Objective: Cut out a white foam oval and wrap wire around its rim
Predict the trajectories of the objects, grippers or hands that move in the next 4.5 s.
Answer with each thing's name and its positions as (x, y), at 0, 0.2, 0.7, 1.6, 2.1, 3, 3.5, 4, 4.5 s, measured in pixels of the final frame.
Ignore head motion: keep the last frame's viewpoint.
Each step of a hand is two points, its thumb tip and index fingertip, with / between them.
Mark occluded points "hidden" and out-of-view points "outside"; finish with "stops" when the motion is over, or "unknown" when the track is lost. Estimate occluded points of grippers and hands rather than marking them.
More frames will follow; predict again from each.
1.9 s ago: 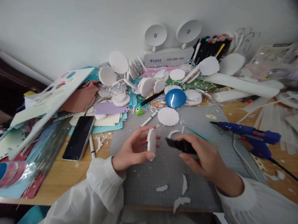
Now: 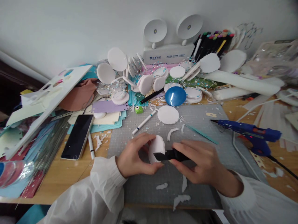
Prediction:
white foam oval: (156, 148) (157, 146) (157, 147) (152, 152) (155, 166) (157, 155) (158, 153) (155, 153) (154, 153)
black utility knife: (178, 155) (176, 157) (175, 159) (191, 139) (176, 164) (179, 161) (182, 147) (186, 150) (173, 160)
left hand: (162, 166)/(160, 139) (162, 165)/(161, 138) (164, 167)/(161, 139) (150, 149)/(166, 144) (167, 162)/(169, 166) (164, 157)/(162, 148) (165, 159)/(164, 139) (167, 169)/(155, 146) (163, 171)/(156, 148)
right hand: (173, 158)/(173, 150) (171, 160)/(171, 152) (171, 162)/(171, 152) (181, 140)/(183, 134) (174, 159)/(165, 151) (177, 156)/(171, 150) (169, 149)/(175, 156) (176, 144)/(177, 152) (164, 165)/(171, 161)

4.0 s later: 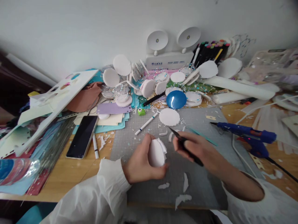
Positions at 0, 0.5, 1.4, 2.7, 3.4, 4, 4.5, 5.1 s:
black utility knife: (187, 148) (175, 159) (174, 161) (175, 166) (177, 163) (175, 165) (177, 160) (176, 162)
left hand: (169, 167)/(158, 146) (165, 169)/(158, 147) (166, 176)/(160, 152) (169, 171)/(161, 141) (169, 169)/(162, 138) (170, 180)/(160, 150) (164, 178)/(159, 154) (166, 179)/(161, 157)
right hand: (178, 143)/(179, 151) (167, 163)/(173, 160) (167, 167)/(174, 163) (170, 165)/(170, 163) (171, 169)/(172, 157) (168, 171)/(169, 159) (171, 165)/(173, 155) (170, 167)/(172, 157)

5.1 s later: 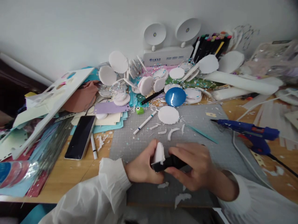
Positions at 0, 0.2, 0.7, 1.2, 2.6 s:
white foam oval: (159, 154) (158, 155) (153, 147) (157, 149) (159, 154)
black utility knife: (174, 162) (176, 157) (184, 148) (190, 133) (215, 134)
left hand: (164, 180)/(159, 157) (163, 182)/(159, 159) (159, 159)/(153, 139) (164, 164)/(159, 129) (158, 146)/(162, 135)
right hand: (168, 168)/(170, 157) (171, 159)/(172, 150) (170, 151)/(173, 140) (186, 133)/(185, 127) (196, 133)/(198, 126)

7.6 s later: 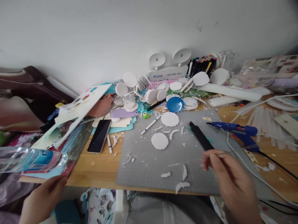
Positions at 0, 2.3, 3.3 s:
thin metal wire: (189, 162) (192, 157) (198, 163)
left hand: (64, 175)/(65, 177) (82, 163)/(77, 156) (102, 207)/(105, 186)
right hand: (212, 157)/(204, 157) (201, 152)/(197, 153) (204, 162)/(199, 161)

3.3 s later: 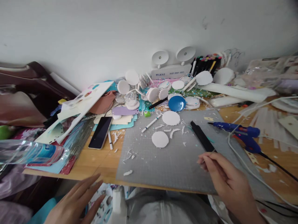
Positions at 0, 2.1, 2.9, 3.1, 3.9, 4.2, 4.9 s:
thin metal wire: (198, 162) (185, 157) (179, 160) (164, 170) (177, 161) (168, 159) (173, 175)
right hand: (203, 161)/(199, 159) (201, 176)/(198, 182) (197, 180)/(195, 190) (191, 192)/(192, 204) (191, 176)/(190, 183) (229, 170)/(225, 171) (187, 184)/(182, 186)

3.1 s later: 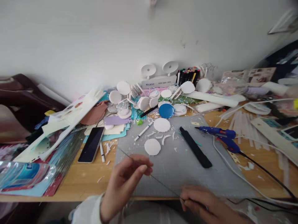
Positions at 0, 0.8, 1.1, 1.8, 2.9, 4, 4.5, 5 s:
thin metal wire: (156, 179) (169, 168) (158, 168) (165, 184) (163, 178) (165, 179) (159, 183) (162, 176)
left hand: (146, 165)/(149, 158) (158, 174)/(166, 179) (94, 156)/(103, 159) (154, 170)/(153, 204) (164, 173)/(163, 187) (163, 173)/(161, 190) (164, 180)/(156, 194) (157, 179)/(165, 180)
right hand: (183, 200)/(186, 213) (182, 183)/(182, 190) (214, 173)/(212, 174) (179, 192)/(175, 194) (165, 178)/(165, 181) (164, 181)/(164, 186) (166, 188)/(158, 192) (167, 175)/(164, 180)

